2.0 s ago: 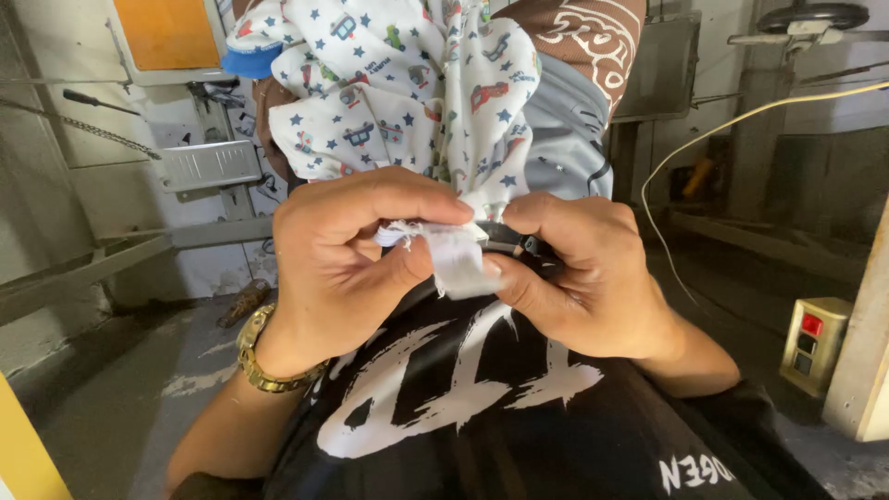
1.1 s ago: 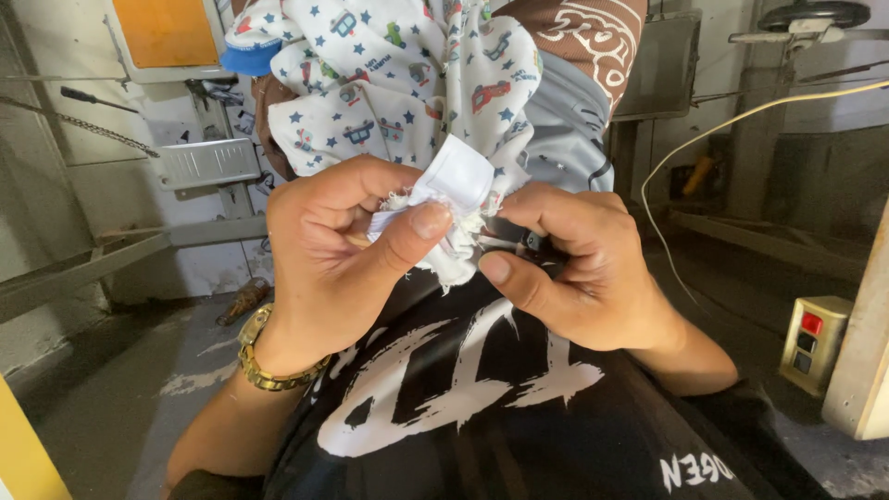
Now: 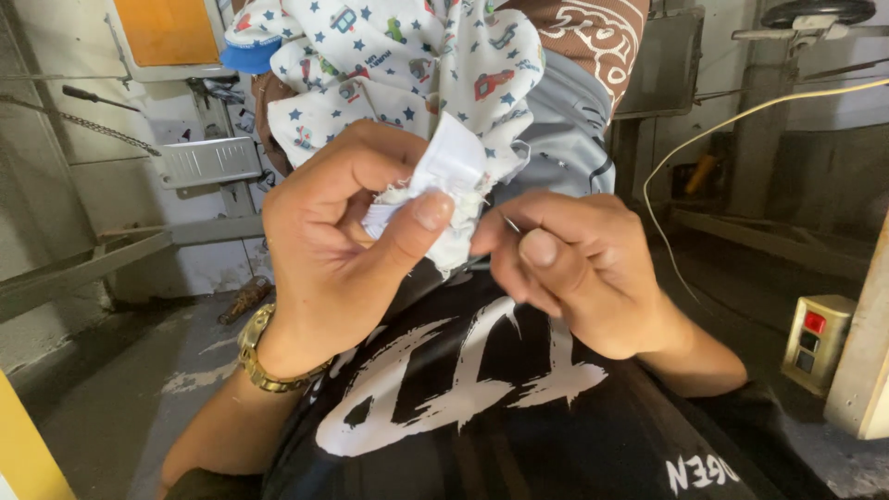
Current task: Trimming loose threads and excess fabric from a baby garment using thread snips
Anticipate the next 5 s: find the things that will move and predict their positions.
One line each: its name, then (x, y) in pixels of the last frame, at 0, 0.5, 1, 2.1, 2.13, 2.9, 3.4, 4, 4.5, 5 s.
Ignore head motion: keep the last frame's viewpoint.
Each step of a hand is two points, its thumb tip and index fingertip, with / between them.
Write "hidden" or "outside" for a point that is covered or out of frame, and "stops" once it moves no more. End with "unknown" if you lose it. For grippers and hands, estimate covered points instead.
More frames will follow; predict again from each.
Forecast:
white printed baby garment: (421, 104) (410, 88) (415, 98) (410, 100) (411, 100) (414, 100) (416, 98) (419, 99) stops
black thread snips: (520, 233) (509, 257) (512, 258) (520, 264) (520, 264) (528, 264) (530, 260) (542, 258) (517, 270) (530, 272)
left hand: (438, 196)/(429, 196) (427, 193)/(400, 178) (425, 198)/(437, 184) (455, 223)/(477, 226) (454, 221)/(477, 227) (440, 209)/(441, 201) (402, 209)/(443, 204) (443, 222)/(470, 225) (473, 254)/(431, 238) (463, 232)/(433, 210)
right hand: (536, 243)/(476, 252) (506, 205)/(453, 264) (515, 206)/(459, 264) (517, 222)/(505, 271) (516, 223)/(505, 272) (526, 203)/(487, 285) (519, 197)/(486, 282) (536, 189)/(506, 272) (524, 228)/(506, 292) (532, 219)/(482, 294)

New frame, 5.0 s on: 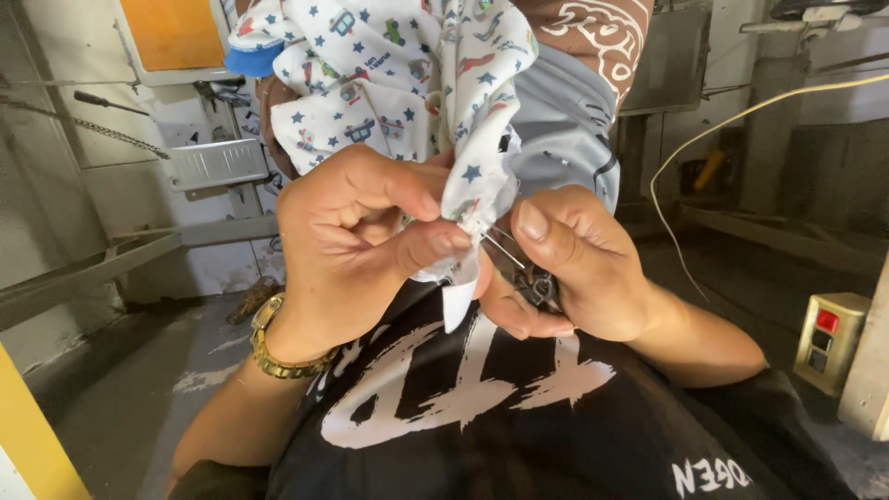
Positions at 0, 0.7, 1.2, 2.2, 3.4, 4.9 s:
black thread snips: (525, 272) (530, 271) (529, 269) (552, 297) (545, 226) (511, 241)
left hand: (459, 233)/(428, 210) (459, 241)/(445, 232) (485, 237)/(443, 246) (487, 251)/(494, 220) (472, 210)/(475, 208) (448, 189)/(462, 181)
right hand: (526, 219)/(478, 294) (530, 212)/(484, 293) (532, 224)/(505, 283) (514, 275)/(501, 296) (506, 236)/(498, 256) (471, 211)/(505, 248)

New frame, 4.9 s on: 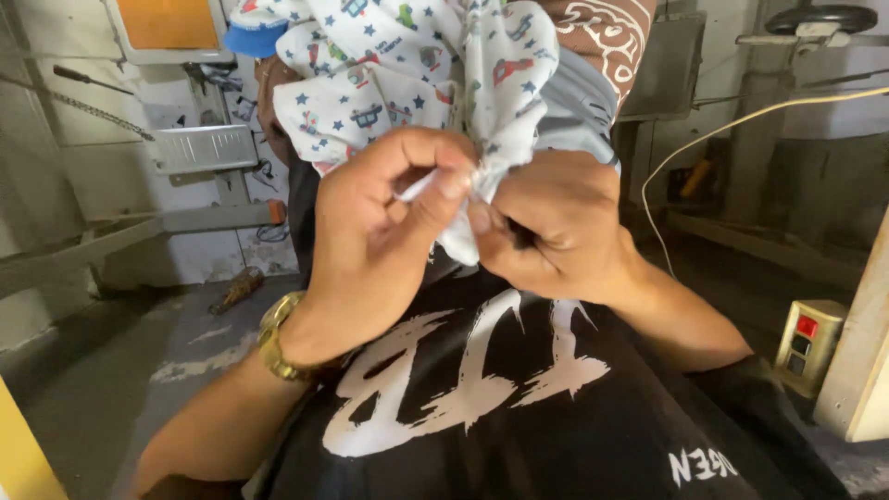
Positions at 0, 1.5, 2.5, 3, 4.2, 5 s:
white printed baby garment: (424, 94) (428, 70) (427, 70) (423, 71) (439, 73) (436, 76)
black thread snips: (520, 233) (507, 158) (547, 140) (570, 129) (549, 239) (553, 247)
left hand: (463, 177)/(476, 170) (429, 142)/(432, 135) (450, 131)/(450, 100) (479, 160)/(485, 147) (488, 167)/(495, 171) (475, 171)/(487, 175)
right hand: (481, 203)/(512, 241) (476, 166)/(449, 199) (441, 140)/(483, 190) (626, 102)/(528, 134) (548, 202)/(506, 235) (548, 210)/(502, 257)

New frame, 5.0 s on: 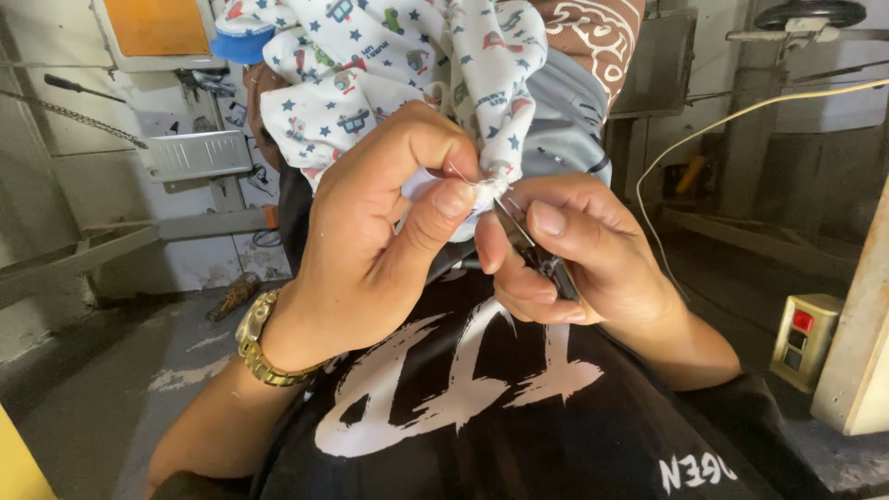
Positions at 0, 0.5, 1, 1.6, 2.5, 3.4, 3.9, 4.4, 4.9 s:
white printed baby garment: (417, 83) (423, 91) (422, 101) (425, 83) (430, 88) (431, 82) (428, 77) (444, 101) (405, 72)
black thread snips: (539, 254) (576, 200) (582, 182) (537, 258) (535, 255) (557, 184) (533, 154) (553, 148) (623, 216)
left hand: (457, 180)/(471, 182) (458, 182)/(468, 183) (497, 205)/(492, 214) (468, 178)/(471, 176) (474, 173)/(480, 179) (501, 180)/(489, 169) (465, 140)/(460, 140) (410, 92)/(432, 103) (472, 169)/(431, 221)
right hand: (533, 217)/(489, 264) (513, 199)/(517, 172) (529, 171)/(524, 200) (534, 207)/(487, 266) (522, 206)/(520, 245) (500, 178)/(525, 234) (469, 159)/(479, 206) (483, 182)/(476, 171) (502, 227)/(547, 157)

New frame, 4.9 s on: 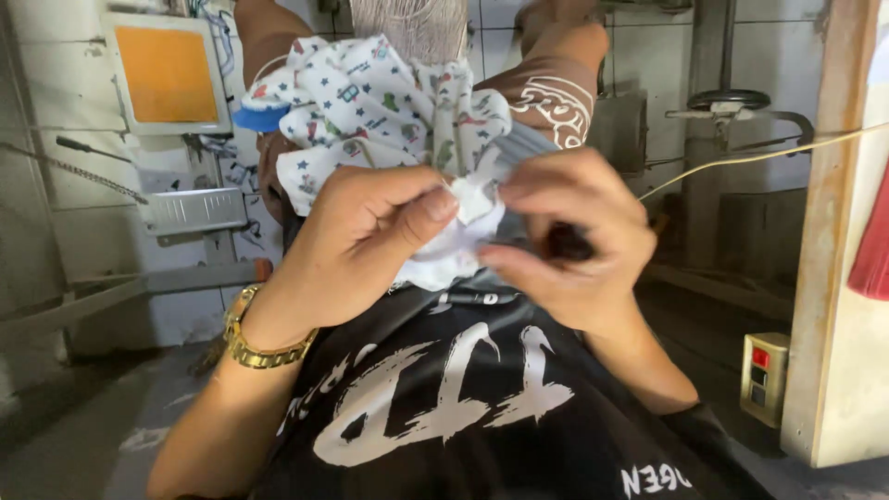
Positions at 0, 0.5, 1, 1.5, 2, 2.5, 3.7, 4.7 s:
white printed baby garment: (403, 139) (362, 152) (290, 99) (307, 143) (328, 117) (281, 111) (406, 148) (387, 111)
black thread snips: (567, 242) (823, 228) (743, 258) (654, 292) (480, 213) outside (647, 170) (649, 144)
long white elastic strip: (479, 181) (636, 185) (718, 285) (500, 230) (612, 222) (702, 216) hidden hidden
left hand: (452, 207)/(421, 250) (286, 101)/(260, 169) outside outside/(257, 49) outside outside (143, 45)/(146, 122) (485, 196)/(489, 177)
right hand: (477, 254)/(508, 199) outside outside (676, 264)/(648, 269) (438, 238)/(439, 200) outside/(864, 225) (587, 172)/(600, 188) (613, 157)/(602, 102)

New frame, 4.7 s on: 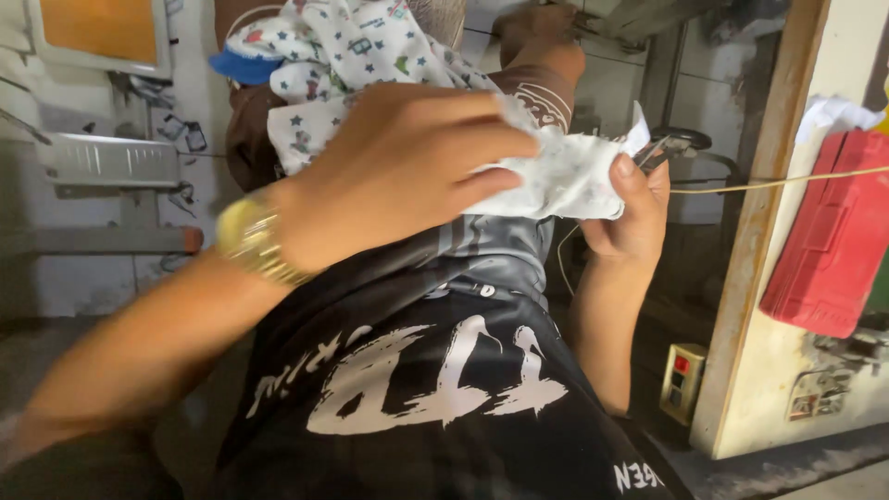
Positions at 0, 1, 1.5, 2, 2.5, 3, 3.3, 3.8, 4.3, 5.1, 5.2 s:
white printed baby garment: (403, 76) (461, 137) (421, 117) (429, 127) (403, 103) (413, 110) (410, 110) (405, 120) (404, 124) (401, 120) (413, 117)
black thread snips: (653, 153) (631, 151) (621, 150) (631, 151) (720, 123) (538, 182) (583, 164) (724, 178) (554, 207) (800, 220) (792, 231)
left hand: (508, 177)/(516, 158) (398, 33)/(402, 63) (550, 204)/(548, 194) unknown
right hand: (622, 160)/(612, 108) (623, 173)/(601, 141) (617, 171)/(581, 145) (601, 167)/(578, 155) (640, 104)/(640, 120) (460, 180)/(472, 180) (519, 174)/(525, 180) (823, 144)/(814, 143) (478, 214)/(481, 196) (815, 209)/(789, 193) (714, 210)/(686, 180)

